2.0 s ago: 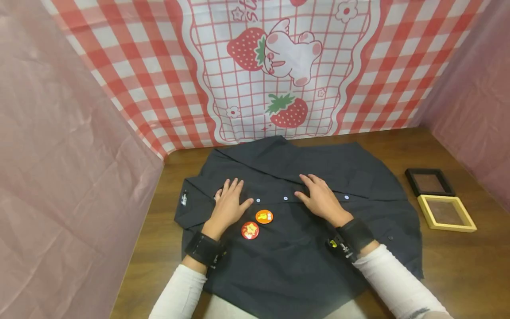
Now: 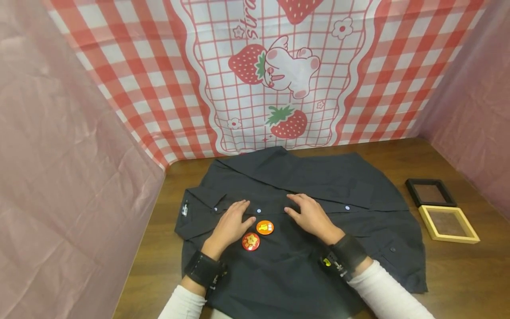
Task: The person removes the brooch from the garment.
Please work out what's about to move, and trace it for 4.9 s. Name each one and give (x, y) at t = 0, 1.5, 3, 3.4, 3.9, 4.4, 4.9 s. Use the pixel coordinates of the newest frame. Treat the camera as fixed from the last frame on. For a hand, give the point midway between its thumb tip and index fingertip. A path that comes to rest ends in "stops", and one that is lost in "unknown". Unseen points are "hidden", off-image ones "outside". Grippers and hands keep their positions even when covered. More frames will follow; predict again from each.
left hand: (257, 210) (259, 219) (264, 227) stops
right hand: (290, 201) (280, 212) (274, 226) (272, 230) stops

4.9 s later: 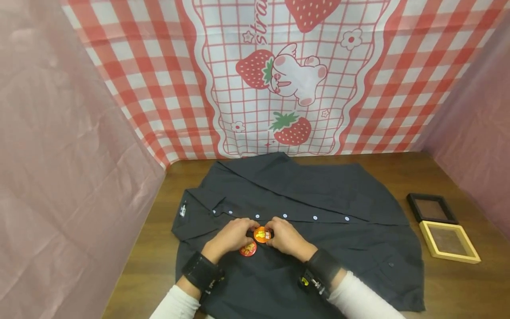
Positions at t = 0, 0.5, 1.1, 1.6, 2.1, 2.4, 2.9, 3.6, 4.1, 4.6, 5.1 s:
left hand: (261, 234) (262, 235) (263, 234) (265, 234) (266, 233) (267, 231) (269, 229) (267, 225) stops

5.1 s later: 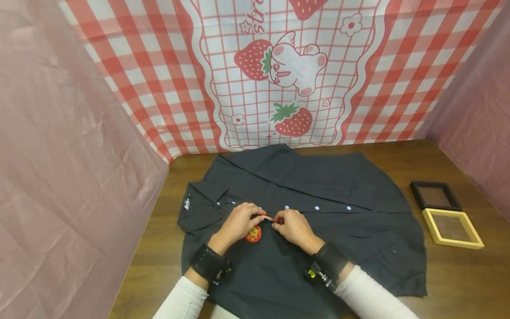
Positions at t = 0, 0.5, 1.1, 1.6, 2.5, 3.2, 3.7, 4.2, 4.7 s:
right hand: (277, 224) (272, 220) stops

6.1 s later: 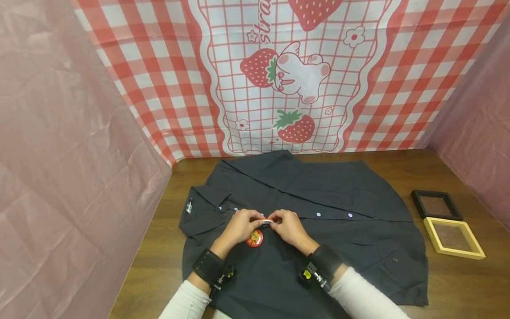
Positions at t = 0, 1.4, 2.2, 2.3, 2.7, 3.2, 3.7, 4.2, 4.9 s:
round orange pin badge: (266, 222) (270, 221) (272, 220) stops
left hand: (269, 220) (272, 220) (276, 219) (276, 219) (276, 218) (278, 217) (279, 215) (278, 214) (274, 212)
right hand: (274, 222) (276, 220) (279, 218) (279, 218) (280, 218) (282, 218) (283, 216) (283, 216) (279, 214)

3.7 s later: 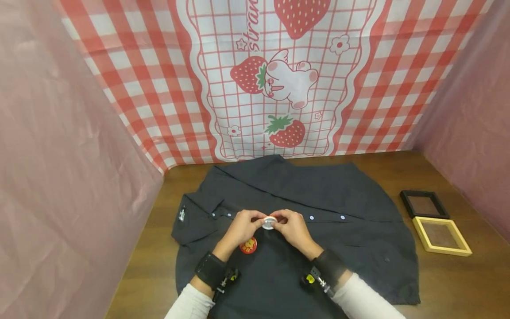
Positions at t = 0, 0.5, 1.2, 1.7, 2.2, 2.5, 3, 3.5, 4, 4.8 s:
left hand: (272, 218) (271, 218) (267, 215) (266, 214) (267, 213) (264, 212) (263, 213) (267, 215) stops

